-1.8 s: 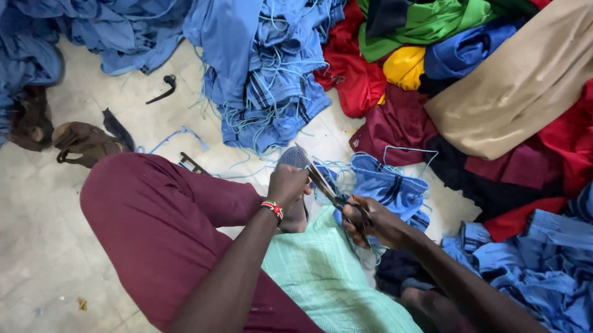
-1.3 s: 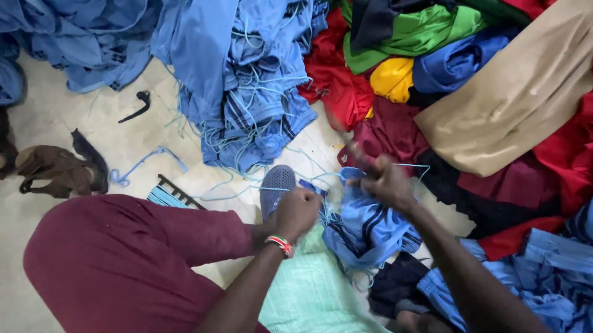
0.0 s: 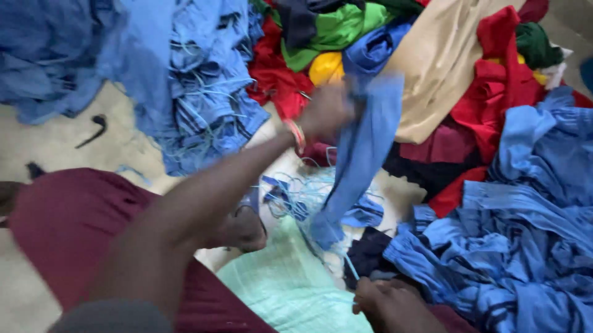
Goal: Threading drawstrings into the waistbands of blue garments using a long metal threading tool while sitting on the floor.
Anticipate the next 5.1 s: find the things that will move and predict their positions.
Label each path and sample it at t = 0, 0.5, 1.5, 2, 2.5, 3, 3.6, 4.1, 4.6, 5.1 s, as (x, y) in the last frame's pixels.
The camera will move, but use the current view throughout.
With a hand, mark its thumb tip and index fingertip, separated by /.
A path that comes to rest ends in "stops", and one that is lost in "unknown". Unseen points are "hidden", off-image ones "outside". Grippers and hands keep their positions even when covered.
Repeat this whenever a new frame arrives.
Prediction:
blue garment with navy stripes: (363, 153) (147, 10) (161, 2) stops
long metal threading tool: hidden hidden (358, 191) (406, 237) (399, 247) (405, 240) (380, 233) (391, 236) (396, 250) (389, 227)
light blue drawstring cord: (310, 196) (320, 206) (329, 247) (344, 255) (333, 250) (323, 218) (318, 219) (317, 220) (335, 229) (354, 254)
left hand: (361, 107)/(348, 106) outside (383, 207)/(385, 197) (413, 239)/(415, 228) (417, 247)/(415, 251) (410, 256)/(408, 267) (405, 251)/(398, 243) (394, 246)/(400, 245) (404, 223)/(423, 204) (403, 229)/(419, 228)
right hand: (367, 311)/(361, 304) (369, 281)/(359, 269) (391, 212)/(391, 211) (401, 237)/(397, 225) (436, 228)/(430, 219) (428, 234)/(425, 226) (415, 230)/(404, 218) (406, 241)/(414, 216) (460, 228)/(457, 212) (452, 241)/(467, 208)

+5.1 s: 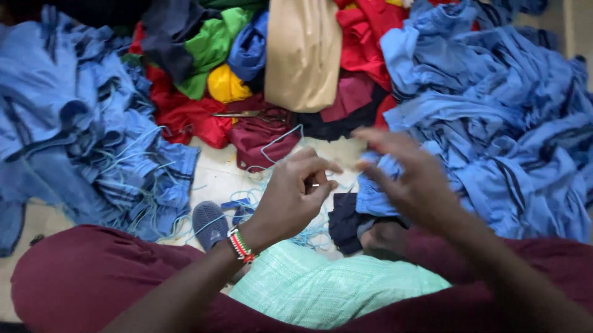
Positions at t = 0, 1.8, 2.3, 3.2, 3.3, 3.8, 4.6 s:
blue garment with navy stripes: hidden outside (282, 106) (280, 197) (279, 183) (303, 204) (271, 221)
long metal threading tool: (317, 185) hidden (335, 67) (309, 117) (327, 95) (311, 80) (293, 103)
light blue drawstring cord: (301, 222) (310, 169) (271, 224) (358, 147) (376, 129) (363, 130) (340, 147)
left hand: (328, 181)/(339, 174) outside (294, 144)/(280, 130) (215, 152)/(227, 155) (198, 145)/(210, 154) (271, 191)/(289, 160) (269, 182)/(265, 158)
right hand: (362, 170)/(361, 139) (334, 195)/(339, 193) (329, 106)/(336, 98) (328, 167)/(337, 153) (341, 139)/(368, 131) (322, 144)/(347, 127) (307, 169)/(318, 142)

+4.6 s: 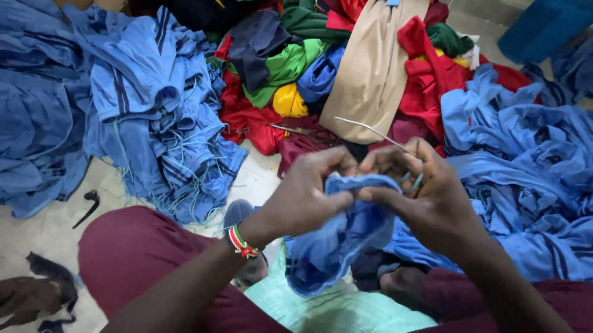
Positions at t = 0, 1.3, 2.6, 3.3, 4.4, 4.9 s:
blue garment with navy stripes: (338, 231) (348, 232) (340, 246) (350, 206) (352, 201) (349, 223)
long metal threading tool: (378, 134) (411, 123) hidden hidden hidden hidden
light blue drawstring cord: (412, 180) (396, 165) hidden hidden (308, 251) (308, 251)
left hand: (348, 197)/(349, 175) (344, 214)/(361, 197) (355, 215)/(371, 196) (310, 176)/(327, 163) (316, 183)/(335, 171) (362, 193)/(338, 206)
right hand: (376, 193)/(392, 172) (434, 154)/(422, 166) (363, 213)/(355, 184) (384, 167)/(387, 168) (386, 173)/(392, 176) (392, 159)/(348, 202)

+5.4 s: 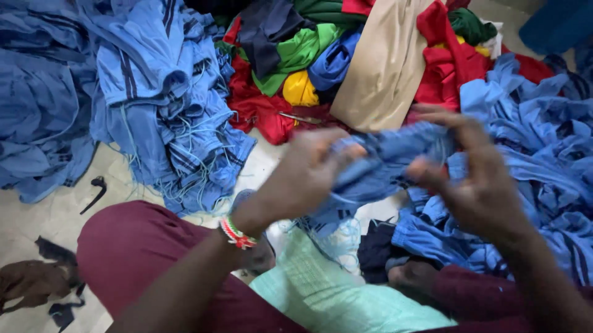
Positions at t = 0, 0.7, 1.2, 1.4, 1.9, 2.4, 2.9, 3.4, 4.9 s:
blue garment with navy stripes: (380, 171) (375, 185) (377, 189) (363, 203) (382, 194) (369, 213) (354, 176) (355, 211) (370, 206)
left hand: (358, 148)/(348, 166) (321, 162)/(342, 149) (366, 173)/(364, 170) (364, 178)/(368, 175) (367, 175)/(367, 171) (379, 184)/(354, 206) (351, 140)/(334, 174) (358, 173)/(363, 175) (357, 178)/(354, 180)
right hand: (410, 169)/(421, 129) (437, 143)/(440, 147) (423, 155)/(410, 146) (371, 177)/(365, 152) (416, 151)/(428, 162) (433, 155)/(368, 177) (415, 167)/(439, 167) (378, 189)/(385, 158) (394, 167)/(402, 170)

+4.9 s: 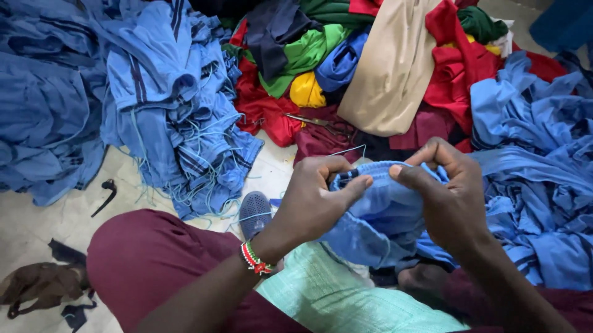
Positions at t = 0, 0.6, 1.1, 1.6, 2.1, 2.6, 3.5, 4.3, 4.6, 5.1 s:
blue garment with navy stripes: (378, 213) (377, 224) (374, 218) (406, 185) (387, 201) (380, 210) (370, 218) (371, 216) (373, 211) (365, 224)
left hand: (366, 185)/(362, 187) (388, 187)/(369, 213) (372, 182)/(368, 210) (375, 191)/(346, 230) (362, 182)/(363, 179) (358, 186)/(363, 175) (360, 191)/(359, 181) (362, 194)/(366, 197) (360, 194)/(361, 193) (363, 201)/(363, 201)
right hand: (402, 173)/(410, 176) (431, 146)/(374, 163) (426, 165)/(423, 176) (472, 159)/(481, 152) (397, 163)/(405, 168) (402, 175)/(404, 178) (375, 178)/(382, 180) (378, 183)/(377, 168) (381, 189)/(381, 180) (368, 177)/(374, 197)

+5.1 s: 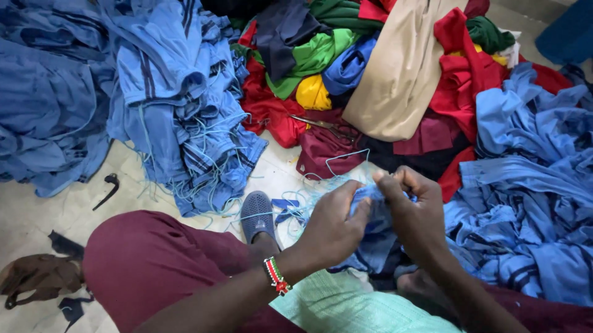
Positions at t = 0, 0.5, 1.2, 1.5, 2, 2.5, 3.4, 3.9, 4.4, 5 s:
blue garment with navy stripes: (372, 227) (377, 213) (414, 200) (414, 200) (396, 207) (396, 216) (344, 195) (377, 183) (405, 215) (332, 186)
long metal threading tool: hidden hidden hidden hidden hidden hidden hidden hidden (431, 173) (493, 199)
light blue drawstring cord: (315, 199) (315, 199) (315, 199) (315, 199) (315, 199) (315, 199) (315, 199) (315, 199) (332, 193) (361, 196)
left hand: (372, 203)/(372, 203) (380, 174)/(359, 206) (408, 199)/(380, 236) (418, 200)/(404, 228) (405, 185)/(401, 198) (364, 198)/(384, 179) (372, 156)/(379, 128) (411, 175)/(402, 152) (398, 204)/(367, 229) (333, 168)/(330, 186)
right hand: (378, 180)/(383, 200) (434, 157)/(393, 177) (473, 175)/(485, 164) (424, 181)/(421, 170) (420, 196)/(425, 166) (418, 184)/(420, 177) (376, 162)/(364, 163) (443, 149)/(420, 154) (473, 150)/(463, 152) (496, 163)/(486, 167)

